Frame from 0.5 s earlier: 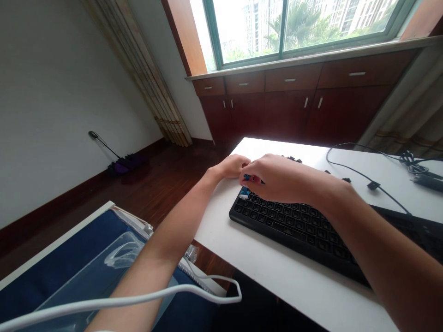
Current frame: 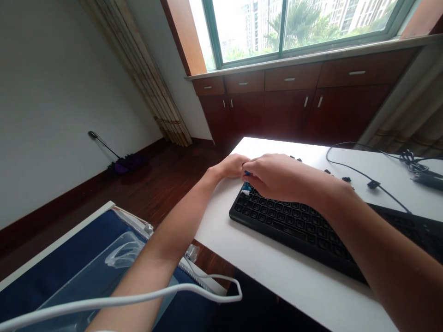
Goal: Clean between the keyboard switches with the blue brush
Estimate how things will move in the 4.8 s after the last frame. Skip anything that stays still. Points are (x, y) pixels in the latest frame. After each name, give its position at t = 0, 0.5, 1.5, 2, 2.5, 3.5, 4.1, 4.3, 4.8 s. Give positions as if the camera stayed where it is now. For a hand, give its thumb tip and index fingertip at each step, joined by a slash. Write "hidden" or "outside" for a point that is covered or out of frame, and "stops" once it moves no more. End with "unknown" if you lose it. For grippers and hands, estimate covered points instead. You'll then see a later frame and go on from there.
right hand: (250, 178)/(254, 185) (254, 176)/(256, 180) (253, 183)/(258, 188) (256, 185)/(252, 193) (252, 184)/(254, 188) (258, 182)/(258, 191) (247, 183)/(247, 188) (254, 175)/(255, 179) (251, 178)/(256, 183)

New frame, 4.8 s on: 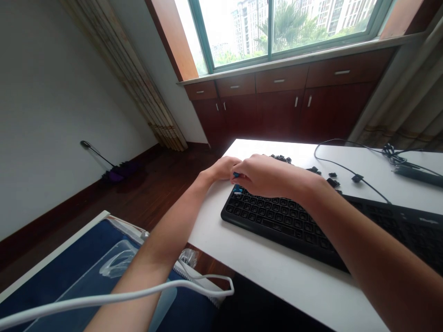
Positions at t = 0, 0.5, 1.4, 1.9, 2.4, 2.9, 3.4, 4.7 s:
small blue cleaning brush: (238, 185) (231, 184) (237, 175) (233, 183) (241, 184) (240, 183) (234, 184) (240, 184)
right hand: (236, 179)/(242, 184) (230, 179)/(233, 184) (239, 172)/(237, 175) (231, 177)/(233, 183) (241, 180)/(251, 186) (238, 178)/(246, 183) (232, 181)/(234, 187) (234, 174)/(245, 180)

